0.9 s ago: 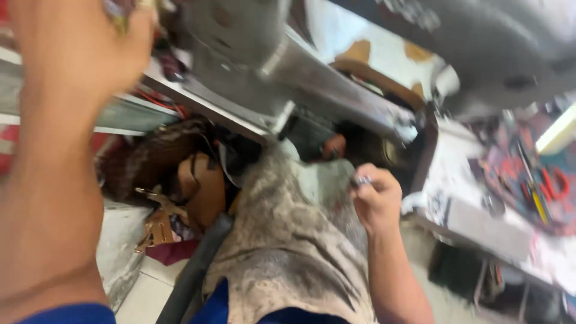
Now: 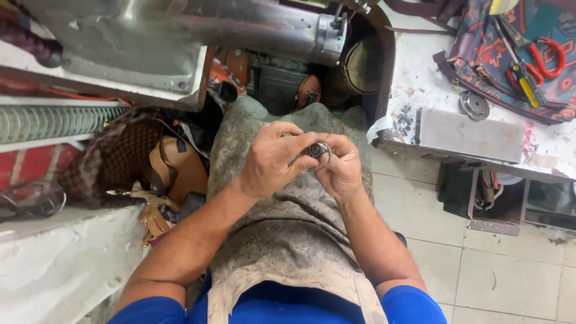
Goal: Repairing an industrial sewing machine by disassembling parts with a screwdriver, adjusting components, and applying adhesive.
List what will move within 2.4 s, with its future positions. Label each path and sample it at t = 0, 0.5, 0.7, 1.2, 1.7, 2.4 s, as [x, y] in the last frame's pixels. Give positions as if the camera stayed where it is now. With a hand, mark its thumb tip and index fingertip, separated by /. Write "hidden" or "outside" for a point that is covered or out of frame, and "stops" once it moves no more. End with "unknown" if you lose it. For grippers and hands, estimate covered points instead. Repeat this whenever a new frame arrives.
small metal bobbin case: [319, 150] [346, 112] [350, 105] [361, 61] [355, 133] [355, 82]
left hand: [319, 160]/[316, 133] [324, 138]/[317, 137] [314, 179]/[317, 172] [159, 46]/[133, 21] [343, 78]/[347, 85] [323, 70]/[315, 64]
right hand: [324, 155]/[327, 142] [342, 118]/[351, 108] [353, 108]/[356, 97] [359, 58]/[364, 53] [354, 140]/[363, 128] [350, 90]/[363, 81]

